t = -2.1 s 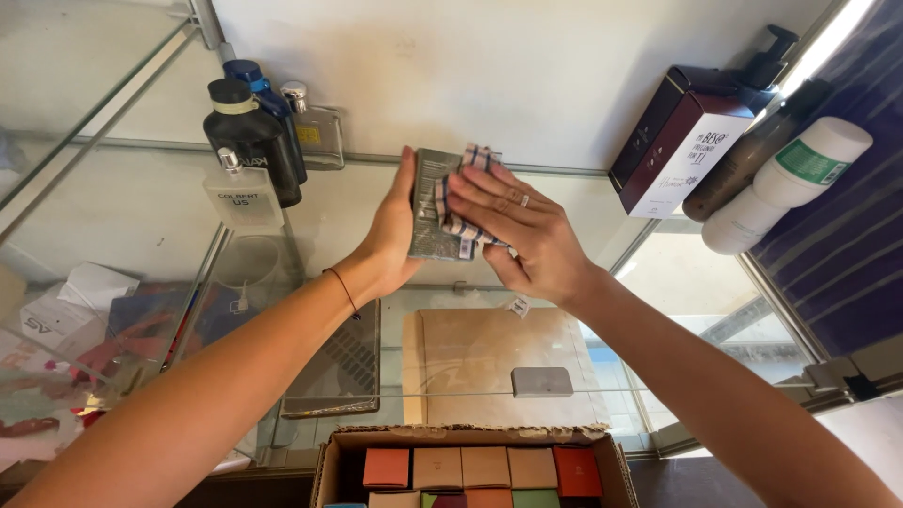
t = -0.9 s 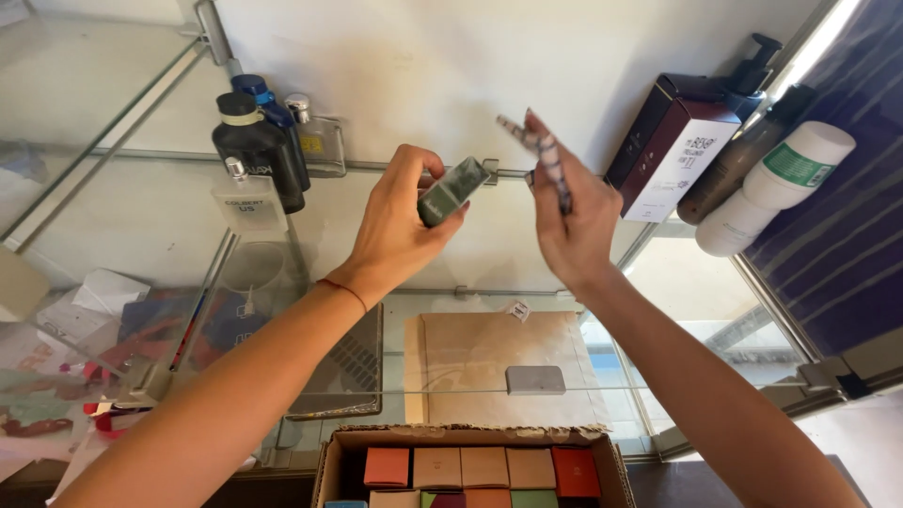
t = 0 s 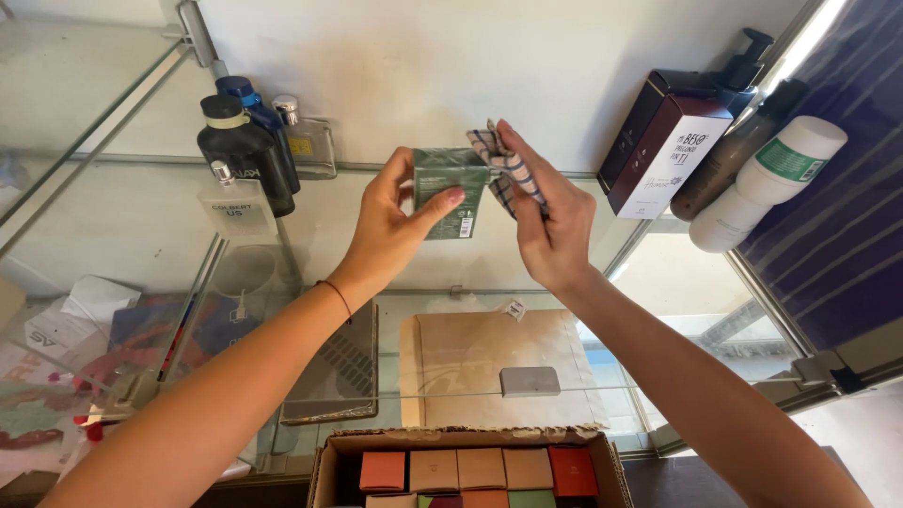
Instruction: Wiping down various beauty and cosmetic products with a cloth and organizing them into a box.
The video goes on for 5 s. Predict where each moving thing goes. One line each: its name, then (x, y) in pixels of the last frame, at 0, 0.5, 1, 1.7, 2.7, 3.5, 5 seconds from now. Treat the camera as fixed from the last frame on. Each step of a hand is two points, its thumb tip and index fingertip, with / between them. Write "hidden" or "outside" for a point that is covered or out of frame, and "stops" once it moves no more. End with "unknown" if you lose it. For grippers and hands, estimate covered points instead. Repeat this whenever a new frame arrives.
small green perfume box with white label: (450, 190) (406, 165) (390, 162) (457, 170) (428, 179) (444, 177) (580, 161)
checkered cloth: (508, 167) (462, 205) (419, 233) (442, 212) (473, 191) (454, 254) (486, 302)
left hand: (464, 200)/(445, 177) (413, 145)/(402, 137) (355, 138)/(417, 157) (421, 153)/(470, 171) (449, 179)/(432, 153) (462, 187)/(438, 146) (464, 219)/(429, 151)
right hand: (529, 180)/(504, 135) (481, 218)/(449, 177) (451, 258)/(403, 233) (449, 241)/(419, 204) (478, 209)/(463, 166) (486, 216)/(457, 218) (575, 187)/(624, 124)

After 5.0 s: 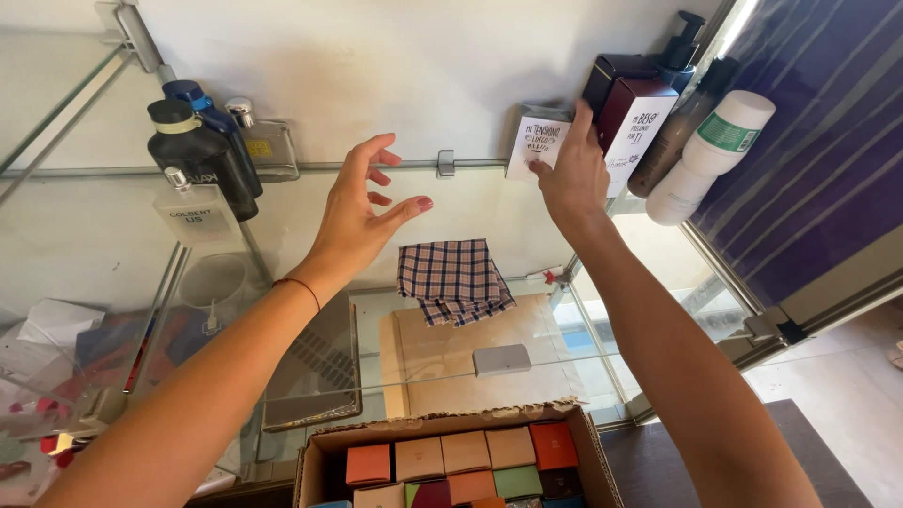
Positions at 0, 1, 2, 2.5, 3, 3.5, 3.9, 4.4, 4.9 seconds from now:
small green perfume box with white label: (539, 143) (557, 133) stops
checkered cloth: (451, 279) (451, 279) (451, 279) (451, 279) (451, 279) (455, 276) (516, 149) (407, 142) (412, 164)
round jar with red and black lid: hidden hidden outside outside (437, 221) (411, 161) (415, 176) (408, 195) (371, 161)
left hand: (429, 204)/(389, 140) (428, 201)/(404, 151) (458, 245)/(461, 230) (457, 251)/(455, 229) (387, 195)/(464, 204) (407, 136)/(404, 140) (372, 121)/(425, 150) (375, 126)/(434, 161) (309, 117)/(393, 137)
right hand: (537, 169)/(577, 105) (552, 175)/(531, 141) outside outside/(513, 451) (405, 289)/(433, 154) (452, 313)/(453, 247) (516, 161)/(536, 115) (413, 184)/(389, 132) (432, 210)/(393, 175)

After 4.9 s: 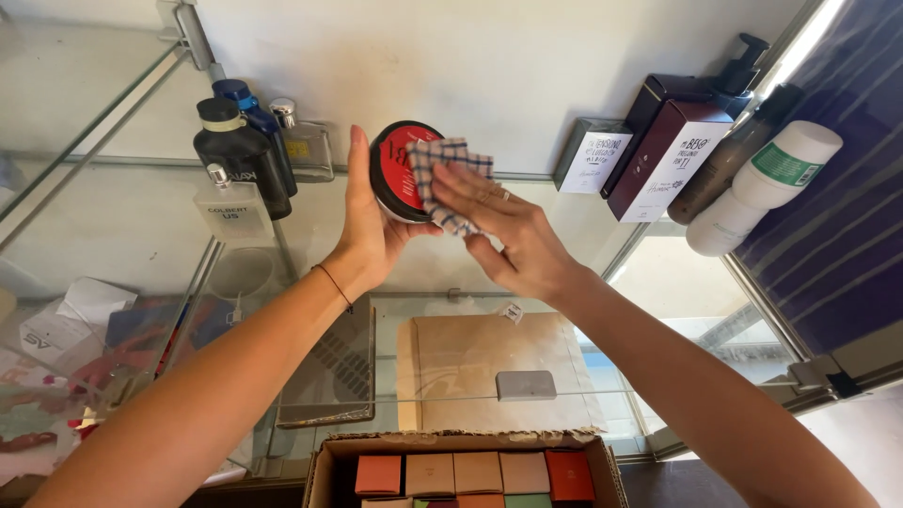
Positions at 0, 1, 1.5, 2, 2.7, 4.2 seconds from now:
checkered cloth: (449, 181) (471, 162) (484, 203) (506, 166) (515, 157) (511, 226)
round jar with red and black lid: (406, 174) (443, 192) (470, 235) (473, 211) (481, 204) (470, 205)
left hand: (351, 127)/(430, 150) (398, 138)/(479, 183) (454, 170)/(491, 189) (473, 173)/(469, 175) (501, 242)/(433, 129) (463, 234)/(498, 180)
right hand: (465, 227)/(429, 191) (470, 212)/(452, 162) (469, 204)/(455, 181) (511, 170)/(489, 164) (529, 151)/(515, 204) (516, 160)/(495, 185)

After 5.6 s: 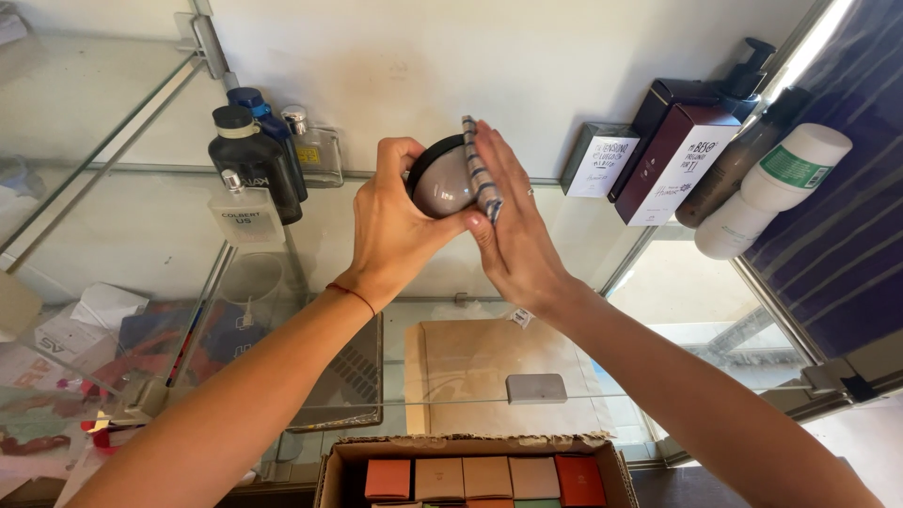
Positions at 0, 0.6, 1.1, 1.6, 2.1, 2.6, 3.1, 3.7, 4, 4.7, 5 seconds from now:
checkered cloth: (480, 169) (472, 173) (522, 174) (513, 180) (466, 179) (521, 163) (500, 240) (502, 262) (505, 267) (512, 256) (496, 242)
round jar with red and black lid: (444, 178) (442, 180) (465, 175) (476, 193) (474, 190) (472, 186) (485, 189) (488, 206) (486, 210) (477, 204) (394, 230)
left hand: (476, 213)/(419, 159) (474, 212)/(423, 159) (498, 220)/(425, 151) (482, 226)/(467, 165) (473, 221)/(454, 165) (486, 223)/(459, 156) (491, 222)/(474, 170) (513, 251)/(523, 185) (506, 255)/(528, 208) (499, 243)/(517, 188) (432, 256)/(401, 194)
right hand: (469, 211)/(476, 137) (458, 219)/(463, 140) (520, 178)/(512, 144) (481, 181)/(474, 152) (440, 241)/(442, 163) (507, 178)/(495, 142) (549, 144)/(454, 184) (520, 167)/(468, 187) (508, 176)/(465, 200) (506, 197)/(486, 221) (497, 187)/(494, 211)

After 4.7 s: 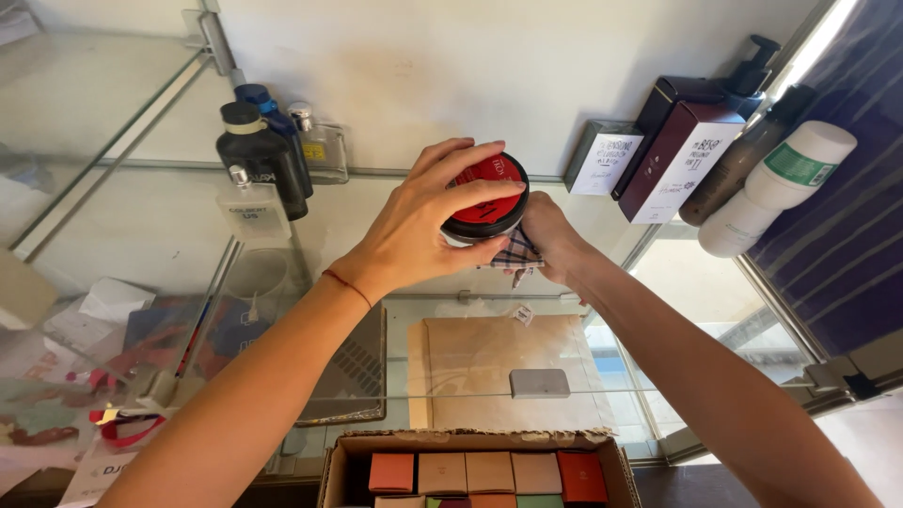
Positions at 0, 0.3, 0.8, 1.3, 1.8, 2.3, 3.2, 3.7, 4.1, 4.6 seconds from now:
checkered cloth: (516, 251) (501, 237) (496, 246) (497, 245) (497, 246) (490, 262) (530, 355) (530, 355) (530, 355) (507, 268)
round jar with red and black lid: (483, 199) (400, 224) (285, 256) (273, 255) (268, 248) (253, 255) stops
white tube with mint cap: hidden hidden hidden hidden hidden hidden outside (484, 497) (522, 264) (472, 170)
left hand: (504, 238)/(522, 183) (436, 251)/(406, 189) (321, 273)/(282, 217) (313, 269)/(277, 230) (311, 271)/(277, 225) (386, 275)/(387, 261) (488, 292)/(500, 279) (495, 300)/(512, 281) (537, 300)/(537, 284) (453, 176)/(461, 167)
right hand: (510, 193)/(490, 217) (501, 183)/(498, 208) (475, 232)/(473, 213) (479, 234)/(475, 216) (480, 236)/(475, 216) (476, 223)/(470, 219) outside (500, 499)/(486, 464) (538, 256)/(544, 245) (482, 278)/(475, 246)

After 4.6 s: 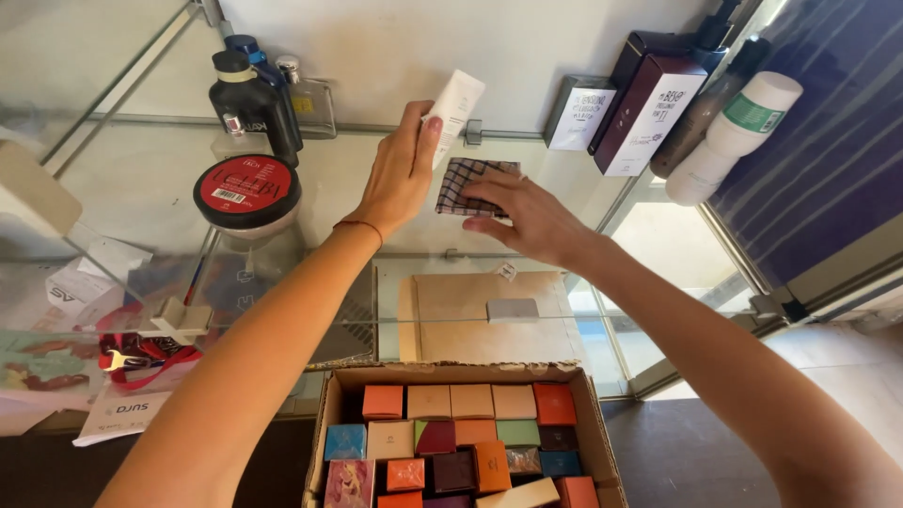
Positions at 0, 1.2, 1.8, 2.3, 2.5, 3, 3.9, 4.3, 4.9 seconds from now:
checkered cloth: (474, 188) (451, 86) (464, 100) (436, 135) (465, 101) (467, 106) (459, 103) (436, 136) (457, 91)
white tube with mint cap: (450, 116) (435, 162) (448, 135) (436, 109) (448, 121) (454, 140) (446, 157) (468, 114) (453, 172)
left hand: (432, 120)/(441, 114) (430, 120)/(458, 138) (432, 115)/(455, 131) (408, 100)/(436, 112) (424, 102)/(450, 117) (438, 123)/(462, 134) (416, 104)/(476, 127) (396, 91)/(469, 97) (461, 127)/(484, 142)
right hand: (462, 221)/(456, 192) (461, 159)/(450, 114) (492, 141)/(464, 113) (450, 178)/(431, 164) (477, 148)/(465, 117) (500, 144)/(474, 113) (498, 146)/(469, 112) (445, 184)/(429, 172) (486, 140)/(475, 102)

